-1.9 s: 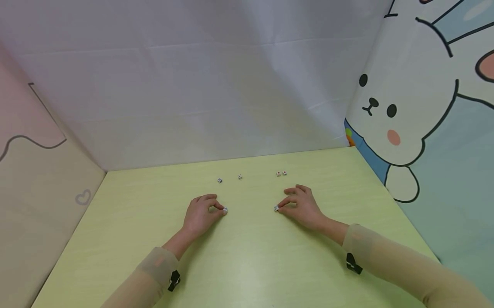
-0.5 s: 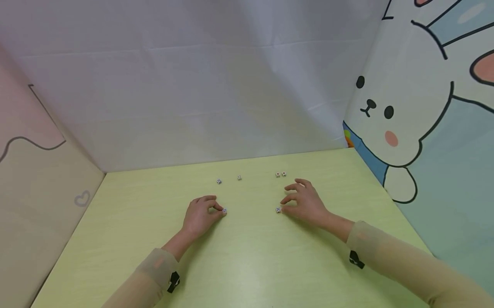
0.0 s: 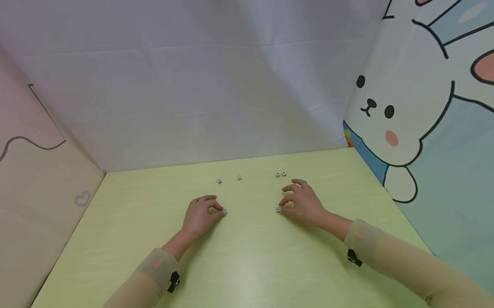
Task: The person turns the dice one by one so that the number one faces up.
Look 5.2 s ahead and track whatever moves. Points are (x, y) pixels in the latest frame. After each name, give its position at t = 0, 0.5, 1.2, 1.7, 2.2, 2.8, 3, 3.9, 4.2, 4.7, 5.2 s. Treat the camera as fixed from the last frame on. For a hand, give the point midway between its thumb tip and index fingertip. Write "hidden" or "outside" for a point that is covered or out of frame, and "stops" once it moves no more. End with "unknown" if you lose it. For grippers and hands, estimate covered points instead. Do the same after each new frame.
small white die: (278, 210) (278, 210) (275, 201) (274, 194) (273, 203) (273, 208) stops
right hand: (280, 209) (278, 211) (276, 202) (275, 195) (275, 203) (274, 209) (275, 209) (276, 205) (275, 206) stops

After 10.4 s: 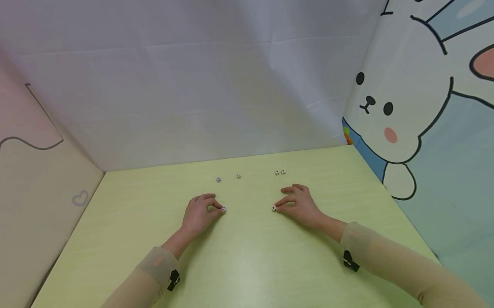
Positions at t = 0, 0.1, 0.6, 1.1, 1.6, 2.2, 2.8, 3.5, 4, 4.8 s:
small white die: (274, 209) (274, 209) (277, 209) (276, 209) (277, 206) (295, 176) (292, 169) stops
right hand: (275, 208) (276, 209) (278, 209) (277, 210) (278, 207) (296, 177) (293, 168) (290, 169) (289, 170) (291, 165)

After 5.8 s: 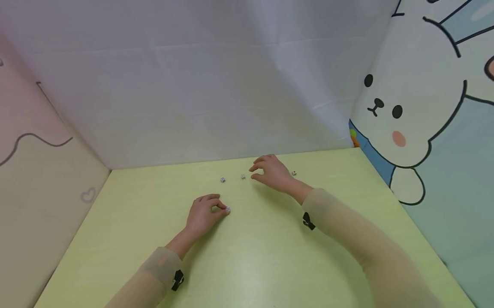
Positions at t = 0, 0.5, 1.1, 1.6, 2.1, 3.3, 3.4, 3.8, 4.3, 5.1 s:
small white die: (243, 176) (243, 176) (244, 176) (244, 176) (244, 176) (271, 179) (273, 187) (276, 209) stops
right hand: (250, 175) (244, 174) (243, 175) (242, 175) (243, 176) (272, 181) (274, 189) (276, 208) stops

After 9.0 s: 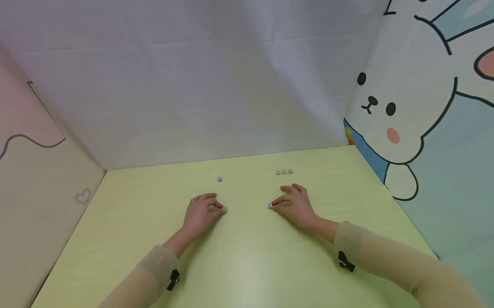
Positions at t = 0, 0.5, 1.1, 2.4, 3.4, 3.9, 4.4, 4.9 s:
small white die: (270, 206) (271, 206) (270, 205) (270, 206) (269, 191) (270, 185) (269, 197) (266, 203)
right hand: (272, 207) (273, 205) (273, 205) (271, 207) (270, 192) (270, 186) (271, 197) (268, 204)

